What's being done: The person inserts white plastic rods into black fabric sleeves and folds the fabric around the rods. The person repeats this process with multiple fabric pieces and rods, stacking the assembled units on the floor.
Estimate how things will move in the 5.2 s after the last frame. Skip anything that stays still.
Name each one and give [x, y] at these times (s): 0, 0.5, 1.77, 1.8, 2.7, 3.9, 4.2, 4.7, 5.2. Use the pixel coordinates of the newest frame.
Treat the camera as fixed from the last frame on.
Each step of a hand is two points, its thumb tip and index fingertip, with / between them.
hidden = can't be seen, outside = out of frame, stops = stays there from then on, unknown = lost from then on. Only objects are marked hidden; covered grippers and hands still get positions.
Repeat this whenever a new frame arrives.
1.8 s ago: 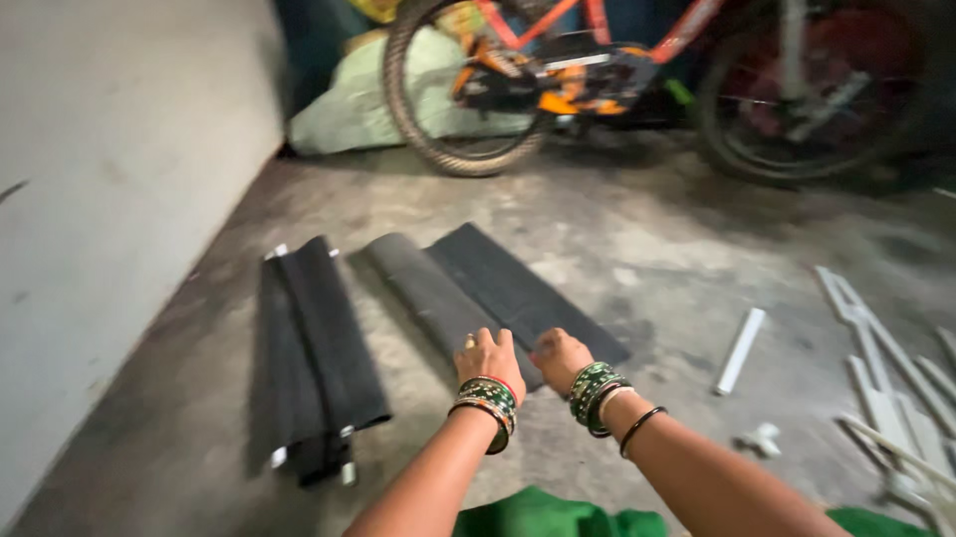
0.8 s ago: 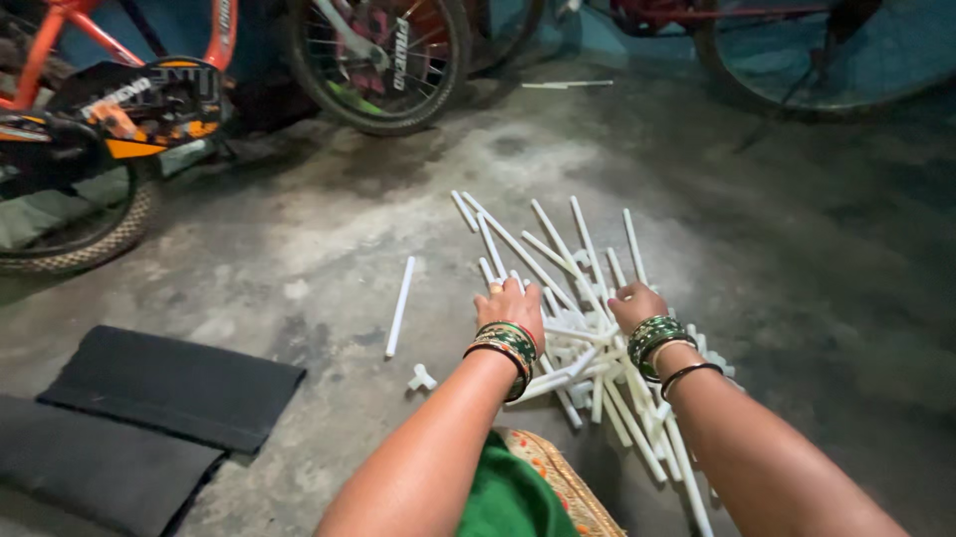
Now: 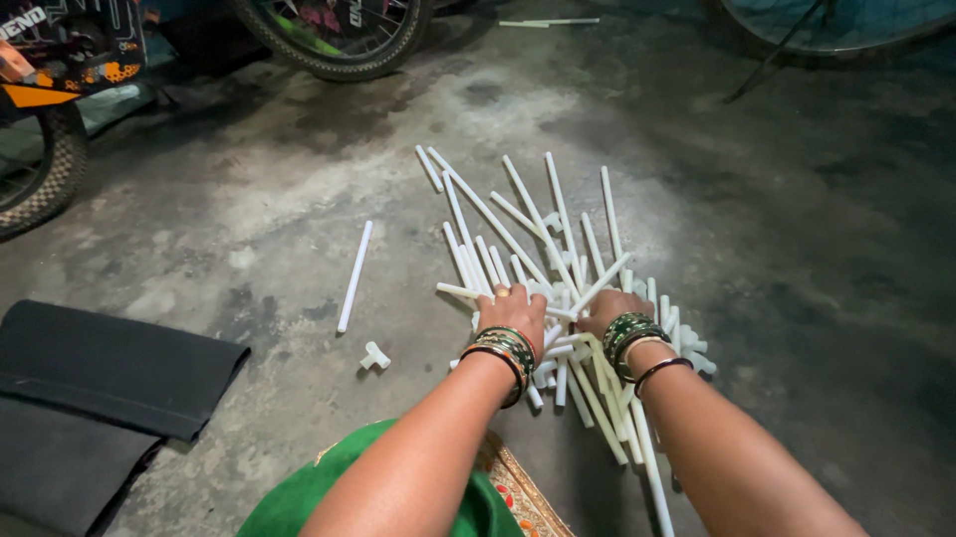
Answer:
black fabric sleeve: [117, 368] [117, 368] [117, 368] [117, 368] [117, 368] [113, 362] [179, 349] [289, 275] [284, 272]
long white plastic rod: [551, 243] [561, 253] [405, 156] [373, 164] outside outside outside outside [28, 446]
left hand: [534, 322]/[533, 307] [533, 322]/[533, 307] [452, 299]/[423, 273] [442, 292]/[407, 271] outside outside outside [3, 534]/outside [25, 533]/[18, 528]
right hand: [577, 326]/[595, 321] [603, 316]/[612, 312] [512, 231]/[534, 239] [487, 235]/[510, 239] [160, 455]/[182, 439] [175, 422]/[181, 404] [234, 351]/[235, 351] [368, 328]/[369, 328] [343, 349]/[340, 356]

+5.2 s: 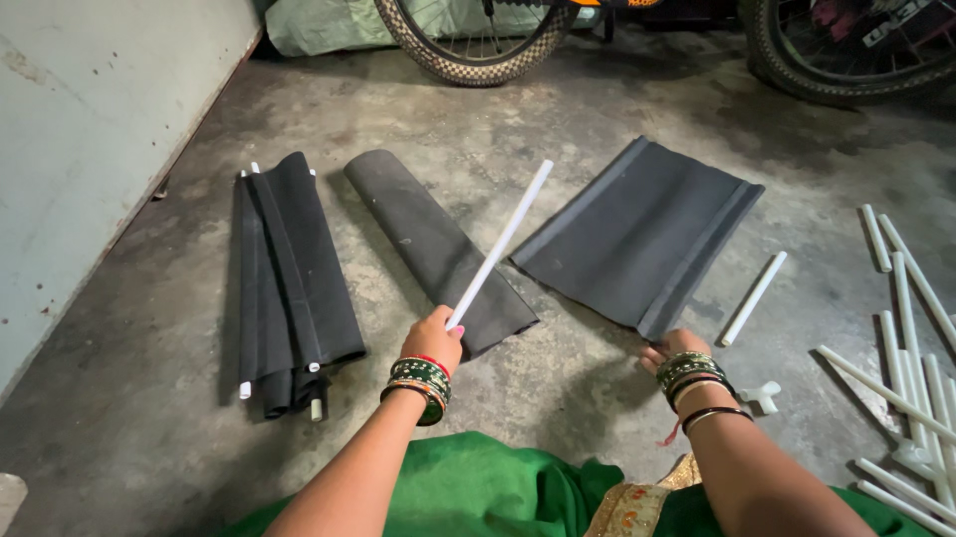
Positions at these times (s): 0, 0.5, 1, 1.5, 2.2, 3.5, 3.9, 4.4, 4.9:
black fabric sleeve: [639, 234] [638, 227] [647, 213] [642, 215] [644, 212] stops
long white plastic rod: [485, 268] [527, 301] [522, 302] [482, 329] [476, 327] [480, 325] [490, 323] stops
left hand: [461, 327]/[454, 319] [456, 341]/[461, 329] [436, 341]/[445, 333] [364, 356]/[384, 345] [358, 358]/[376, 351] [376, 353]/[394, 357] [389, 348]/[408, 352] [395, 347]/[414, 351] [398, 344]/[415, 354]
right hand: [672, 337]/[659, 339] [641, 312]/[636, 313] [664, 293]/[657, 292] [647, 288]/[637, 291] [651, 287]/[638, 291] [645, 292]/[640, 287] [657, 293]/[647, 296] [648, 289]/[652, 294] [651, 291]/[660, 293]

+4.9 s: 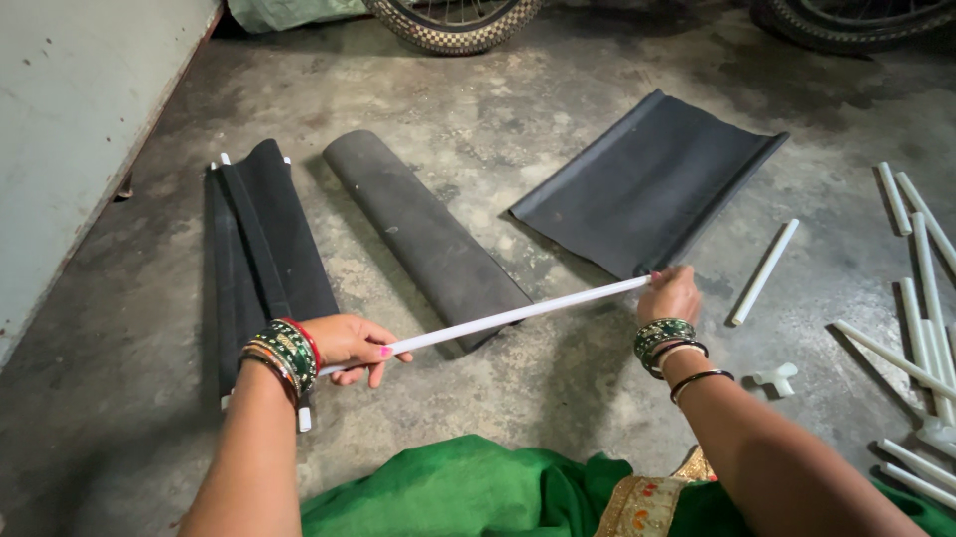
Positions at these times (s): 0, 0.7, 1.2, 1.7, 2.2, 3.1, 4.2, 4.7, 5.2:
black fabric sleeve: [650, 183] [650, 180] [646, 177] [645, 175] [595, 198] [549, 198] [521, 212] stops
long white plastic rod: [487, 322] [507, 318] [505, 321] [497, 320] [571, 282] [570, 261] [586, 238] stops
left hand: [385, 354]/[405, 362] [407, 354]/[429, 363] [403, 354]/[418, 358] [403, 353]/[422, 358] [483, 340]/[486, 346] [496, 342]/[494, 337] [546, 360]/[543, 334] [761, 378]/[748, 334] outside
right hand: [658, 275]/[668, 277] [701, 260]/[673, 263] [690, 275]/[674, 273] [669, 270]/[658, 278] [572, 284]/[568, 294] [561, 282]/[552, 295] [588, 292]/[584, 290] [844, 273]/[832, 274] outside

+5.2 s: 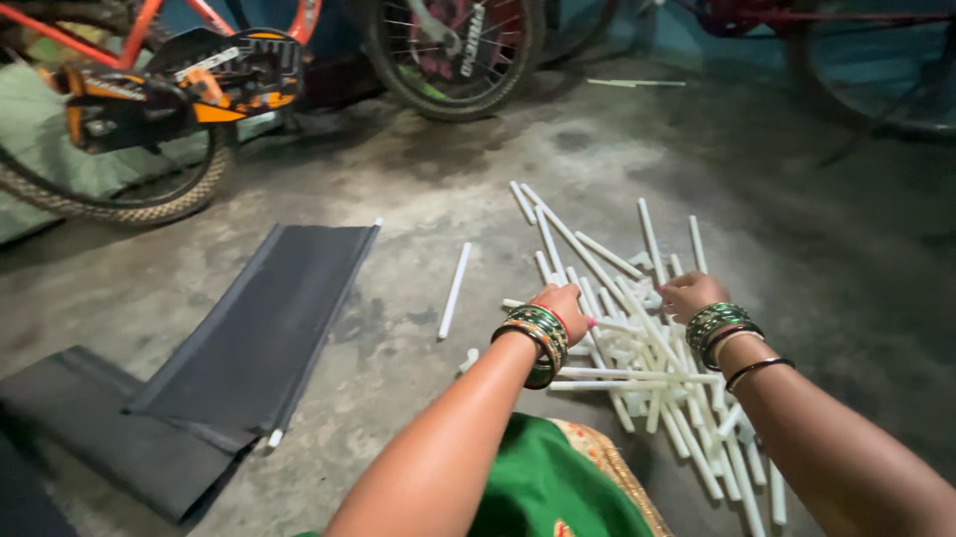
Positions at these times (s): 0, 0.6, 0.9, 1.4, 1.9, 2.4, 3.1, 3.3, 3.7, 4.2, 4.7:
long white plastic rod: [583, 257] [583, 257] [583, 257] [583, 257] [598, 261] [608, 269] [575, 256] [536, 246] [428, 275] [288, 332] [239, 389]
left hand: [595, 321]/[574, 297] [614, 306]/[599, 267] [613, 311]/[600, 280] [610, 312]/[596, 284] [619, 318]/[610, 288] [613, 324]/[603, 295] [598, 315]/[584, 286] [566, 290]/[536, 272] [371, 254]/[367, 268] outside [86, 513]/[70, 519]
right hand: [658, 288]/[664, 292] [625, 295]/[628, 288] [631, 295]/[623, 282] [634, 291]/[637, 279] [635, 305]/[640, 295] [635, 312]/[652, 303] [651, 315]/[646, 314] [633, 312]/[627, 308] [563, 311]/[553, 297] [426, 311]/[424, 301] [317, 344]/[307, 326]

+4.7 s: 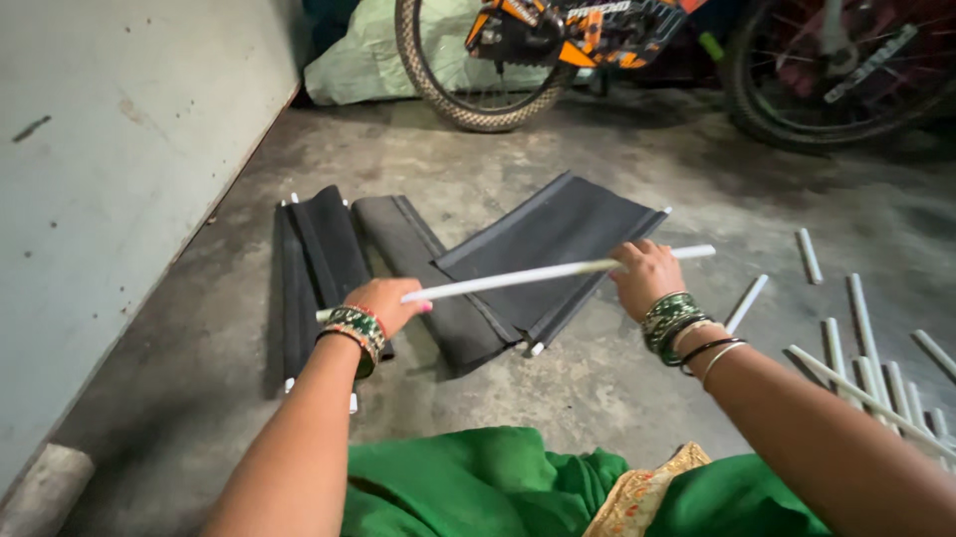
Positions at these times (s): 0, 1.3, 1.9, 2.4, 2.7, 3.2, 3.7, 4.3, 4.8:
black fabric sleeve: [550, 254] [631, 245] [634, 246] [635, 247] [635, 246] [641, 245] [645, 248] [649, 241] [652, 242]
long white plastic rod: [603, 279] [679, 270] [678, 270] [680, 269] stops
long white plastic rod: [515, 279] [415, 259] [371, 289] [369, 284] [363, 290] [385, 290] [398, 281] [404, 271] [406, 275]
left hand: [431, 307]/[415, 305] [382, 288]/[370, 293] [331, 309]/[320, 311] [327, 307]/[319, 310] [324, 311]/[314, 316] [342, 314]/[338, 321] [344, 308]/[340, 316] stops
right hand: [615, 275]/[614, 256] [622, 341]/[618, 326] [555, 322]/[554, 305] [557, 319]/[564, 293] [560, 321]/[570, 293] [566, 319]/[578, 297] [572, 308]/[577, 295] [561, 267]/[555, 242] [563, 264]/[557, 245]

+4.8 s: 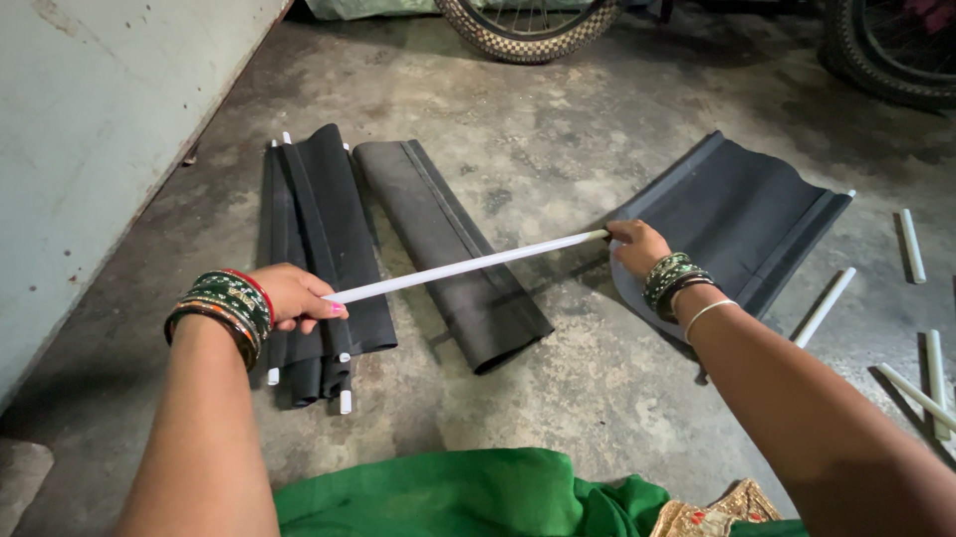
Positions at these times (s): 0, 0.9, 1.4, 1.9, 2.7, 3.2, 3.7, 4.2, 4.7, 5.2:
black fabric sleeve: [729, 224] [733, 222] [731, 222] [732, 222] [731, 223] [729, 233] [716, 239] [715, 251] [683, 250] [679, 262]
long white plastic rod: [787, 274] [784, 274] [783, 274] [788, 271] [786, 274] [781, 279] [774, 291] [770, 303] [756, 300] [766, 308]
long white plastic rod: [421, 276] [428, 283] [422, 276] [421, 276] [432, 281] [513, 271] [548, 258] [573, 253] [582, 252] [601, 243]
left hand: [339, 312]/[336, 323] [344, 317]/[352, 326] [344, 314]/[344, 324] [345, 316]/[345, 325] [366, 318]/[353, 331] [463, 310]/[445, 312] [460, 323]/[460, 320] [485, 336]/[478, 334] [527, 330]/[531, 320] [559, 326]/[551, 301]
right hand: [617, 252]/[609, 226] [621, 244]/[611, 227] [615, 257]/[606, 230] [615, 248]/[602, 230] [619, 250]/[601, 233] [605, 262]/[585, 244] [604, 263]/[581, 243] [602, 269]/[578, 248] [588, 317]/[550, 294] [610, 348]/[563, 325]

